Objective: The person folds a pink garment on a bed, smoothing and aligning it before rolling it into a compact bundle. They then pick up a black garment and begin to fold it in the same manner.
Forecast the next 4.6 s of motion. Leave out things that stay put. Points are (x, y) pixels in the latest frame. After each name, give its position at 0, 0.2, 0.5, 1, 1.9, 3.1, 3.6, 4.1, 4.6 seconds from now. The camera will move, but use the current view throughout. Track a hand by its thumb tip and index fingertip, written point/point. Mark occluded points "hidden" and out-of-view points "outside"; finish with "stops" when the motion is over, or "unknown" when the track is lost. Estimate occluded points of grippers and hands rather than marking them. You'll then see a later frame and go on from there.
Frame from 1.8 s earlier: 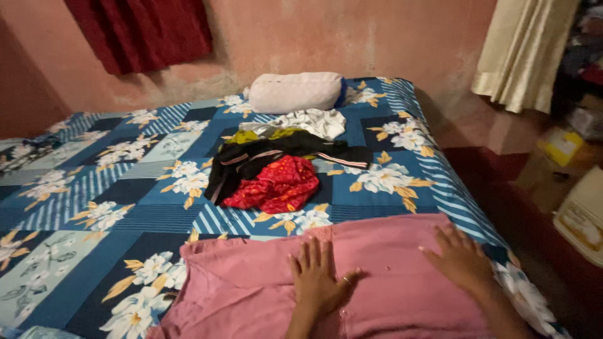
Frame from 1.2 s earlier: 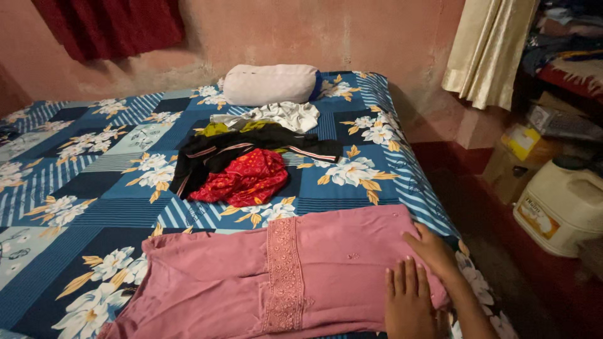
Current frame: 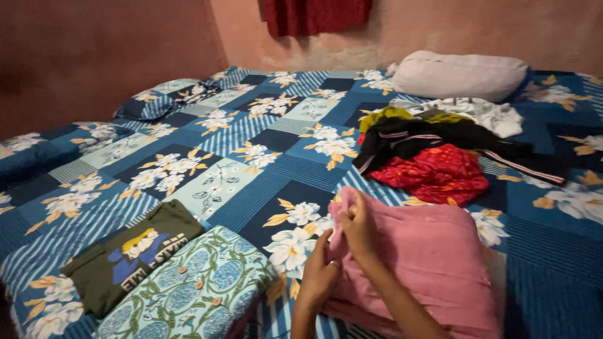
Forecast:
pink embroidered garment: (415, 264) (396, 264) (393, 271) (396, 275) (385, 275) (505, 314) (447, 291) (433, 289) (443, 291)
left hand: (335, 264)/(331, 230) (324, 273)/(316, 243) (317, 269)/(319, 244) (328, 265)/(324, 248) outside/(425, 277) (520, 286)/(520, 287) (429, 260)/(426, 244) (417, 277)/(396, 248) (416, 315)/(423, 266)
right hand: (341, 218)/(353, 193) (318, 252)/(320, 223) (391, 269)/(403, 237) (417, 267)/(435, 239) (446, 243)/(449, 240) (569, 321)/(564, 295) (474, 271)/(488, 245) (442, 254)/(454, 228) (464, 259)/(468, 233)

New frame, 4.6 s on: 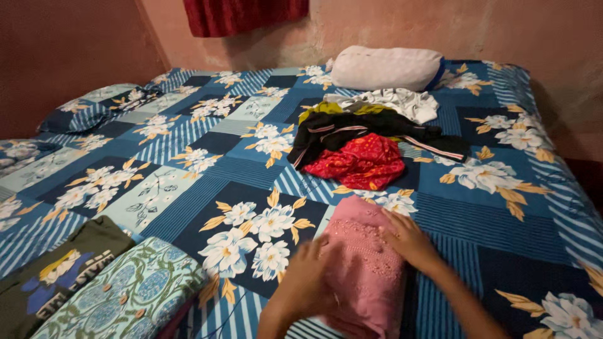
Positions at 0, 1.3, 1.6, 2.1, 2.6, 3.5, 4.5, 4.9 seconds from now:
pink embroidered garment: (360, 264) (370, 268) (384, 284) (396, 283) (400, 285) (394, 282) (393, 284) (400, 285)
left hand: (328, 288)/(331, 243) (335, 281)/(322, 260) (334, 254)/(316, 241) (337, 260)/(325, 265) (335, 257)/(325, 261) (329, 249)/(322, 258) (380, 267)/(348, 238) (333, 250)/(320, 258)
right hand: (380, 233)/(383, 209) (408, 234)/(400, 233) (445, 292)/(448, 291) (448, 250)/(453, 252) (459, 252)/(458, 250) (441, 236)/(433, 238) (435, 258)/(447, 239) (452, 253)/(460, 252)

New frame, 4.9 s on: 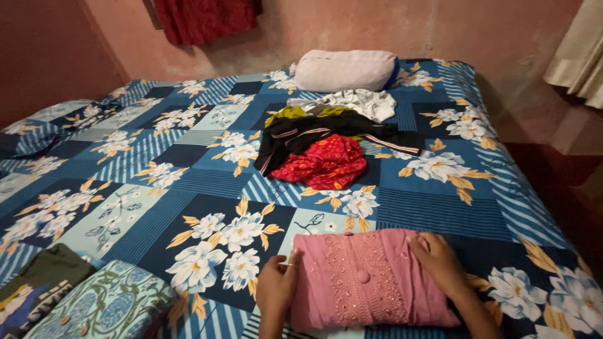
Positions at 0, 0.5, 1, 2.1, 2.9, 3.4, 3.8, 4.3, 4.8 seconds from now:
pink embroidered garment: (367, 279) (368, 277) (380, 274) (367, 277) (366, 274) (372, 272) (375, 266) (300, 268) (67, 323)
left hand: (298, 254)/(288, 263) (305, 260)/(286, 248) (314, 260)/(303, 264) (309, 257)/(285, 234) (325, 261)/(297, 254) (325, 259)/(329, 252) (322, 258)/(322, 248) (236, 275)/(241, 261) outside
right hand: (412, 241)/(420, 240) (427, 230)/(423, 235) (436, 242)/(441, 244) (419, 252)/(446, 225) (410, 275)/(418, 256) (425, 271)/(419, 259) (437, 263)/(429, 249) (368, 252)/(361, 240) (159, 258)/(157, 243)

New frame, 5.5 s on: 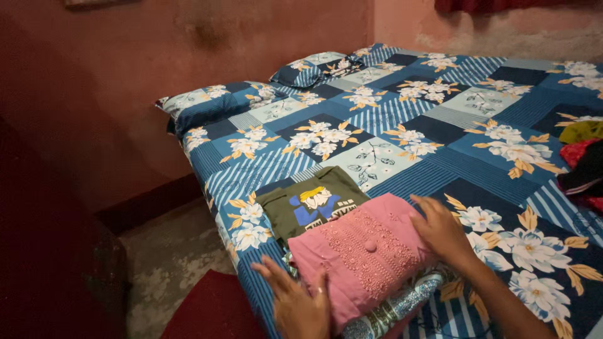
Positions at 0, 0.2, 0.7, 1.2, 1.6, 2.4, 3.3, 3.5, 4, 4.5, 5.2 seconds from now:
pink embroidered garment: (366, 252) (340, 223) stops
black pants with side stripes: (584, 171) (584, 171) (584, 171) (584, 171) (584, 171) (584, 171) outside outside outside outside outside
left hand: (322, 277)/(266, 267) (351, 241)/(312, 212) (368, 257)/(342, 230) (406, 242)/(394, 210) (524, 246)/(523, 208) outside (591, 181)/(570, 164) outside outside outside outside
right hand: (411, 214)/(415, 193) (371, 225)/(373, 191) (364, 246)/(368, 217) (410, 237)/(407, 206) (524, 243)/(526, 207) outside outside outside outside outside outside

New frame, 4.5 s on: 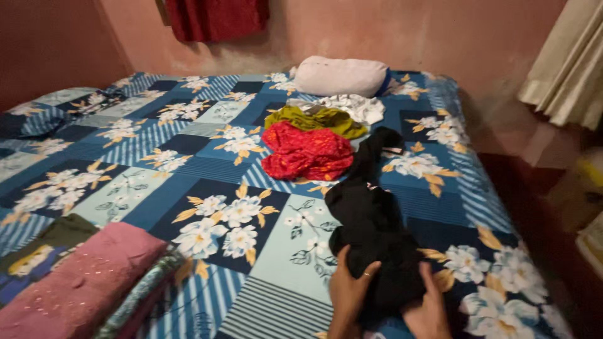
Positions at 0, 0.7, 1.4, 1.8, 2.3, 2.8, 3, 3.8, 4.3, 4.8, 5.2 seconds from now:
black pants with side stripes: (375, 235) (386, 218) (380, 216) (317, 243) (305, 223) (331, 232) (367, 236) (374, 248) (404, 259) (380, 248) (394, 247)
left hand: (376, 264)/(345, 248) (360, 258)/(360, 248) (396, 266)/(377, 248) (270, 241)/(254, 242) (301, 257)/(268, 229) (337, 266)/(317, 244) (336, 264)/(318, 238) (404, 311)/(411, 280) (415, 290)/(404, 281) (448, 272)/(443, 259) (453, 267)/(440, 254)
right hand: (428, 271)/(408, 262) (430, 257)/(420, 250) (401, 278)/(392, 265) (397, 279)/(389, 276) (363, 232)/(355, 202) (410, 208)/(416, 211) (432, 233)/(433, 230) (528, 268)/(537, 252) outside (532, 279)/(546, 275) (525, 256)/(524, 248)

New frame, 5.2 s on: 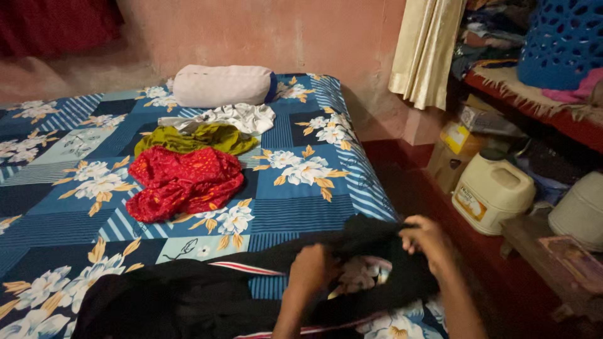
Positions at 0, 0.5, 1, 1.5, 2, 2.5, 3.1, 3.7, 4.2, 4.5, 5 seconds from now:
black pants with side stripes: (250, 287) (256, 277) (258, 281) (254, 272) (251, 279) (251, 286) (275, 287) (296, 285) (284, 273) (273, 274) (251, 273)
left hand: (342, 267)/(328, 256) (346, 225)/(338, 204) (369, 243)/(354, 233) (338, 196)/(326, 192) (328, 245)/(325, 235) (299, 251)/(284, 227) (274, 242)/(275, 233) (272, 241)/(271, 239) (248, 250)/(241, 235) (210, 249)/(211, 249) (171, 295)/(147, 268)
right hand: (402, 233)/(400, 224) (413, 218)/(416, 211) (435, 223)/(451, 215) (476, 211)/(476, 205) (382, 225)/(388, 198) (377, 220)/(381, 195) (405, 213)/(399, 201) (454, 214)/(441, 210) (411, 188)/(408, 186) (382, 194)/(384, 186) (282, 231)/(287, 215)

